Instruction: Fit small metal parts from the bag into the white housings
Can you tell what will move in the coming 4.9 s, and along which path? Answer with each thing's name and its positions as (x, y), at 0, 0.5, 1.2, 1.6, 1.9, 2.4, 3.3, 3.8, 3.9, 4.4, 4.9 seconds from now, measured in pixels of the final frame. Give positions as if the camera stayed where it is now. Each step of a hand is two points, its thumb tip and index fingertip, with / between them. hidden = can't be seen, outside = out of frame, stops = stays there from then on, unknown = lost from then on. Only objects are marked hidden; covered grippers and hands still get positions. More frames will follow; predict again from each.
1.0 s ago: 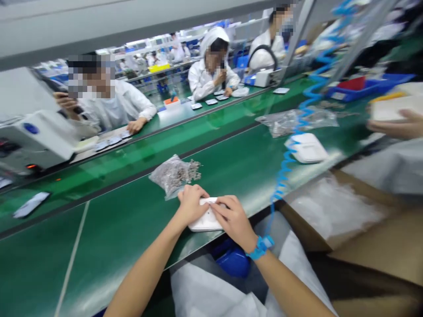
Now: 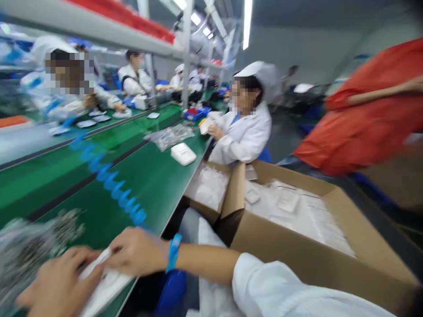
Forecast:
white plastic housing: (106, 284) (111, 277) (110, 280) (105, 283) (101, 289) (112, 273) (106, 283) (105, 281) (106, 281) (99, 287) (101, 287)
left hand: (109, 257)/(109, 256) (103, 263)/(111, 252) (110, 263)/(110, 256) (113, 263)/(110, 257) (113, 262)/(110, 259) (111, 256)/(109, 253) (113, 261)/(109, 257) (113, 262)/(108, 259) (113, 262)/(109, 258) (110, 263)/(109, 255) (113, 259)/(108, 260)
right hand: (111, 265)/(116, 260) (122, 257)/(111, 255) (119, 255)/(113, 253) (108, 206)/(101, 208) (105, 208)/(100, 207) unknown

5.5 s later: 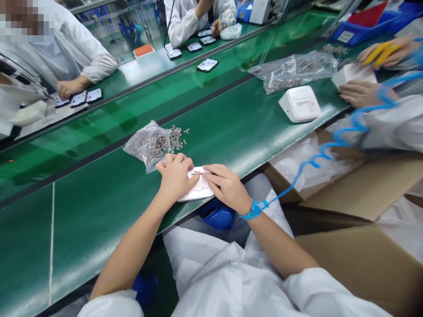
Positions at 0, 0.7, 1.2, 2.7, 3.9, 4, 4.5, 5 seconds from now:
white plastic housing: (196, 184) (199, 183) (195, 187) (40, 232) hidden hidden hidden hidden
left hand: (197, 172)/(191, 173) (198, 173)/(191, 173) (191, 176)/(188, 175) (169, 152)/(172, 150) (177, 131)/(180, 137) stops
right hand: (208, 180)/(198, 178) (206, 174)/(202, 171) (210, 166)/(209, 160) (188, 129)/(188, 133) (185, 126)/(183, 129) (186, 126)/(184, 127) (186, 127)/(184, 128) (192, 126)/(186, 126)

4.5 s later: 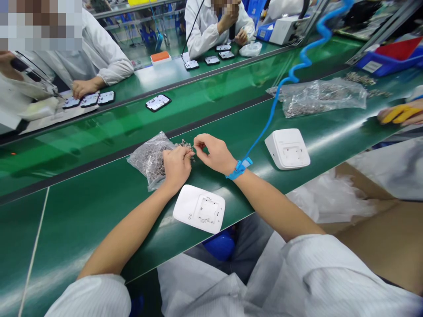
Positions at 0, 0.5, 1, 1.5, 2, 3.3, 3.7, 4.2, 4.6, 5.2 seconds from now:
small metal part: hidden hidden hidden (199, 141) (210, 159) (218, 198) (208, 200) (204, 197) (207, 198) (206, 202)
left hand: (188, 151)/(190, 156) (186, 150)/(188, 154) (184, 148)/(187, 154) (195, 158)/(195, 161) (207, 162)/(208, 164) (205, 181)/(203, 186) (187, 173)/(184, 180) (200, 193)/(195, 193) (201, 197)/(194, 193) (201, 203)/(196, 196)
right hand: (199, 146)/(196, 148) (204, 147)/(199, 147) (204, 150)/(200, 151) (206, 145)/(194, 140) (215, 166)/(211, 164) (234, 200)/(231, 203) (212, 201)/(210, 204) (208, 199)/(207, 203) (207, 199)/(213, 199) (214, 206)/(206, 208)

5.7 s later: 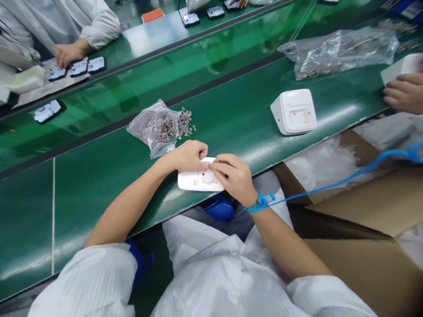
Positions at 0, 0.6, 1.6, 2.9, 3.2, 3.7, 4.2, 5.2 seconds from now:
small metal part: (209, 164) hidden (229, 165) (213, 163) (212, 162) (214, 163) (212, 162) hidden
left hand: (203, 166)/(199, 158) (233, 156)/(238, 152) (231, 168)/(228, 169) (208, 157)/(209, 161) (209, 161)/(207, 162) (210, 162)/(207, 162) (210, 162)/(208, 162) (206, 164)/(206, 160)
right hand: (216, 167)/(209, 170) (219, 167)/(216, 166) (231, 164)/(232, 162) (219, 165)/(215, 169) (218, 164)/(214, 166) (222, 168)/(213, 166) (221, 170)/(214, 172) (218, 165)/(217, 159)

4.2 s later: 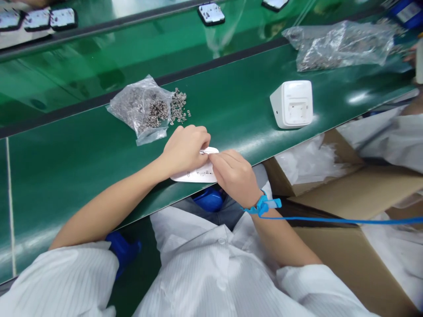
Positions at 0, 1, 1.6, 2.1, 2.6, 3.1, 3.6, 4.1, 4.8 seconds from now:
white plastic housing: (196, 167) (191, 166) (114, 178) (28, 191) stops
white plastic housing: (291, 104) (291, 104) (300, 96) (259, 120) (196, 162) (194, 166) (199, 173) stops
small metal part: hidden hidden hidden hidden hidden (199, 127) (203, 154) (201, 154) (199, 159)
right hand: (215, 162)/(207, 164) (212, 157)/(211, 150) (289, 110)/(303, 101) (255, 136)/(258, 133) (192, 117)/(194, 115) (200, 131)/(198, 129) (211, 160)/(202, 163) (206, 158)/(203, 162) (204, 160)/(200, 163)

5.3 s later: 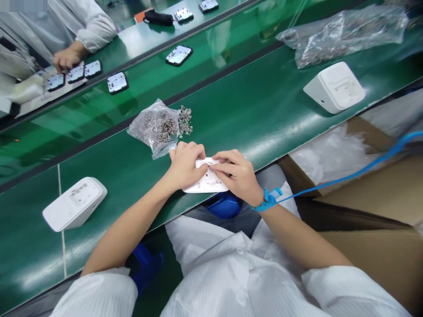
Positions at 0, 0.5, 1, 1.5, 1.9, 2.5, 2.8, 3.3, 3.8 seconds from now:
small metal part: hidden hidden hidden (204, 151) (215, 160) (207, 166) (207, 166) (209, 168) (213, 167)
left hand: (204, 164)/(202, 162) (204, 165)/(201, 163) (201, 166)/(200, 168) (199, 148)/(200, 148) (202, 157)/(203, 161) (199, 157)/(199, 162) (199, 157)/(199, 162) (206, 164)/(201, 164) (205, 164)/(200, 165)
right hand: (215, 168)/(208, 171) (217, 155)/(210, 156) (192, 132)/(191, 136) (206, 151)/(208, 152) (216, 160)/(215, 162) (212, 165)/(209, 170) (213, 164)/(211, 171) (212, 168)/(212, 169) (218, 171)/(210, 175)

